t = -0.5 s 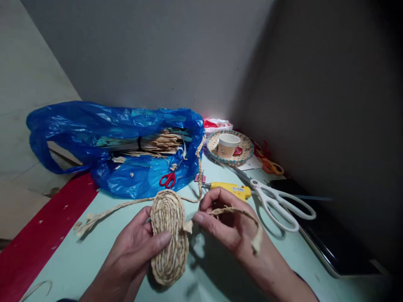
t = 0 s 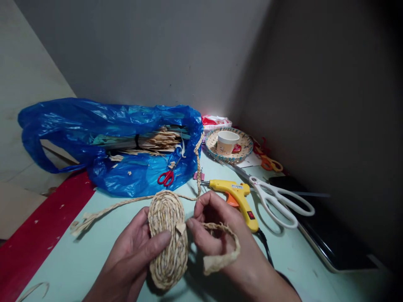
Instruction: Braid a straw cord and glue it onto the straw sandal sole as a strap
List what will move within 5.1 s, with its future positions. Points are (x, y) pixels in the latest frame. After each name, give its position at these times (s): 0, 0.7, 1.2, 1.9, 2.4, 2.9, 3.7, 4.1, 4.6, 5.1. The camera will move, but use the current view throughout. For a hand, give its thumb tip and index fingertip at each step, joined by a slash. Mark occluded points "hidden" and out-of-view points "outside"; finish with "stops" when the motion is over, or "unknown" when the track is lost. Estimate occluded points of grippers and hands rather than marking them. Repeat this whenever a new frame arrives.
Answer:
woven straw sandal sole: (167, 240) (162, 241) (159, 243) (164, 240) (155, 237) (162, 240) (164, 238) (160, 227) (160, 229) (165, 251)
short braided straw cord: (232, 235) (207, 263) (167, 216) (183, 198) (197, 190) (181, 199) (180, 206) (194, 181) (203, 255) (194, 255)
left hand: (172, 224)/(173, 200) (177, 224)/(167, 207) (180, 229)/(170, 207) (179, 230)/(181, 204) (165, 218)/(170, 200) (171, 225)/(178, 206) (173, 227)/(175, 208) (168, 218)/(162, 200) (167, 226)/(171, 215) (176, 227)/(179, 232)
right hand: (192, 224)/(198, 223) (189, 236)/(190, 238) (180, 242)/(175, 252) (182, 225)/(185, 235) (179, 219)/(185, 220) (171, 237)/(179, 237) (168, 244)/(187, 257) (190, 216)/(193, 229) (179, 240)/(197, 279) (174, 245)/(188, 276)

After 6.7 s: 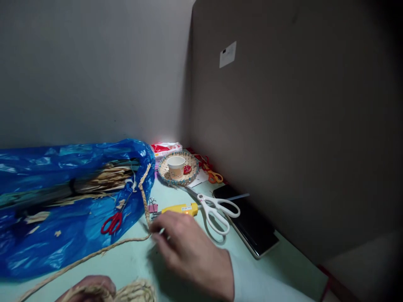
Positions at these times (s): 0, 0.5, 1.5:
yellow hot glue gun: (183, 211) (180, 215) (189, 193)
right hand: (156, 239)/(154, 236) (188, 222)/(188, 215) (188, 205)/(202, 198)

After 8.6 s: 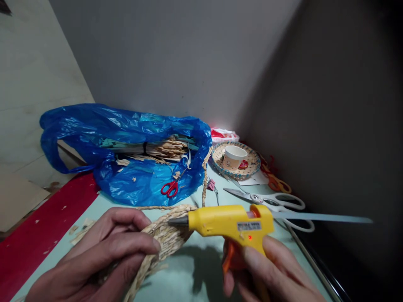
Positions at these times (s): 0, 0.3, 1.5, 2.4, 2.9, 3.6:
woven straw sandal sole: hidden (152, 242) hidden (160, 296) (154, 292) (142, 292)
short braided straw cord: hidden (109, 273) outside outside outside outside
yellow hot glue gun: hidden (248, 201) (230, 217) stops

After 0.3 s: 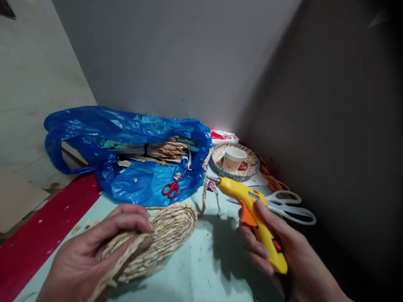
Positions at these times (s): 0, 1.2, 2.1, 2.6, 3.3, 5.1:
woven straw sandal sole: (154, 241) hidden (162, 293) (156, 289) (145, 289) (183, 275)
short braided straw cord: (113, 270) outside outside outside outside hidden
yellow hot glue gun: (247, 201) (228, 217) stops
right hand: (248, 202)/(247, 235) (177, 267)/(167, 276) (193, 263)/(187, 261) (189, 280)/(179, 290) (178, 280)/(174, 276) (186, 243)/(179, 221)

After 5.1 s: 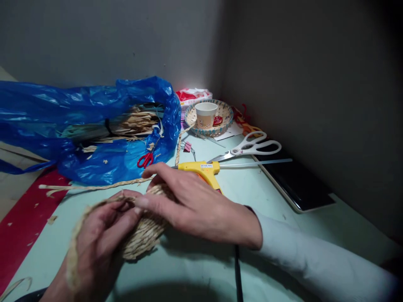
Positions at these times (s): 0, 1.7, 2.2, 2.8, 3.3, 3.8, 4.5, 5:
woven straw sandal sole: (148, 222) (158, 217) (135, 207) (131, 202) (133, 212) (131, 210) (127, 209) (127, 208)
short braided straw cord: hidden hidden (71, 244) (113, 226) (124, 199) (118, 212) (105, 234) (107, 236)
right hand: (143, 196)/(142, 182) (160, 167)/(149, 172) (154, 166)/(150, 183) (128, 245)/(127, 261) (143, 202)/(145, 219) (143, 223)/(137, 223) (142, 222)/(143, 215) (150, 213)/(148, 216)

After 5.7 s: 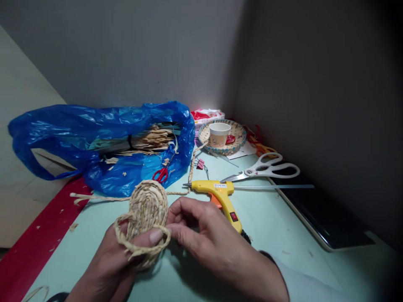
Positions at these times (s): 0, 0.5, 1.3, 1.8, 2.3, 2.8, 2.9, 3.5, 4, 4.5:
woven straw sandal sole: (148, 223) (129, 211) (138, 220) (139, 221) (138, 227) (146, 232) (148, 233) (150, 233) (150, 235) (149, 229)
short braided straw cord: (135, 250) (134, 213) (142, 225) (141, 235) (141, 229) (133, 233) (134, 232) (137, 233) (145, 226) (142, 229)
left hand: (163, 239)/(161, 211) (149, 207)/(146, 200) (151, 217)/(149, 213) (149, 216)/(146, 209) (152, 221)/(150, 212) (162, 232)/(164, 214) (165, 231)/(164, 214) (169, 228)/(168, 222) (169, 231)/(170, 216) (167, 231)/(170, 218)
right hand: (166, 228)/(166, 234) (177, 204)/(184, 229) (177, 206)/(193, 224) (178, 206)/(185, 226) (168, 222)/(167, 221) (149, 232)/(146, 235) (149, 231)/(147, 239) (144, 233)/(144, 239) (157, 216)/(156, 228) (163, 222)/(161, 233)

